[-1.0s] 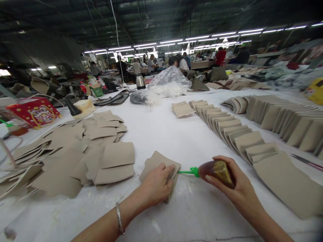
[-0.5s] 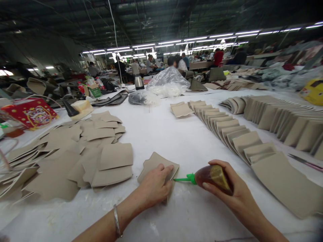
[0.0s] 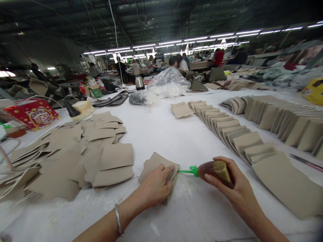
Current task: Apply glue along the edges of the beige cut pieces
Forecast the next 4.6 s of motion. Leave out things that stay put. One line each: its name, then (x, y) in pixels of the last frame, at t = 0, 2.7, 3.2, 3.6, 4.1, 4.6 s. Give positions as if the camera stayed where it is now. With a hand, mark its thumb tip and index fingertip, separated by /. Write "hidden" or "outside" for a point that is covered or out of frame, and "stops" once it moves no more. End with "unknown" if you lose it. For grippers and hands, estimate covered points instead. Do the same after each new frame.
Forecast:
glue bottle with green nozzle: (213, 172) hidden hidden hidden (251, 180) (237, 181)
beige cut piece: (159, 173) (188, 121) stops
beige cut piece: (117, 156) (112, 155) (116, 150) (174, 186) (163, 178) (160, 177)
left hand: (170, 180)/(175, 167) (144, 161)/(139, 144) (115, 151)/(124, 151) (173, 183)/(183, 167) (171, 199)/(173, 187) (171, 188)/(173, 184)

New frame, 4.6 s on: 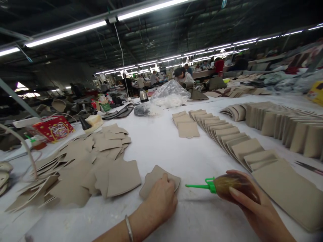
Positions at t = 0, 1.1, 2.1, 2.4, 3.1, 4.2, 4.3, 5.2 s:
glue bottle with green nozzle: (232, 187) (208, 187) (208, 190) (207, 195) (205, 208) (211, 188) (213, 184) (209, 195)
left hand: (171, 195)/(174, 192) (171, 193)/(176, 193) (169, 191)/(179, 184) (169, 191)/(178, 182) stops
right hand: (231, 186)/(230, 174) (201, 186)/(207, 172) (201, 190)/(206, 176) (200, 197)/(205, 182) (201, 205)/(203, 188) (205, 191)/(209, 175) (205, 187)/(211, 172) (203, 195)/(208, 182)

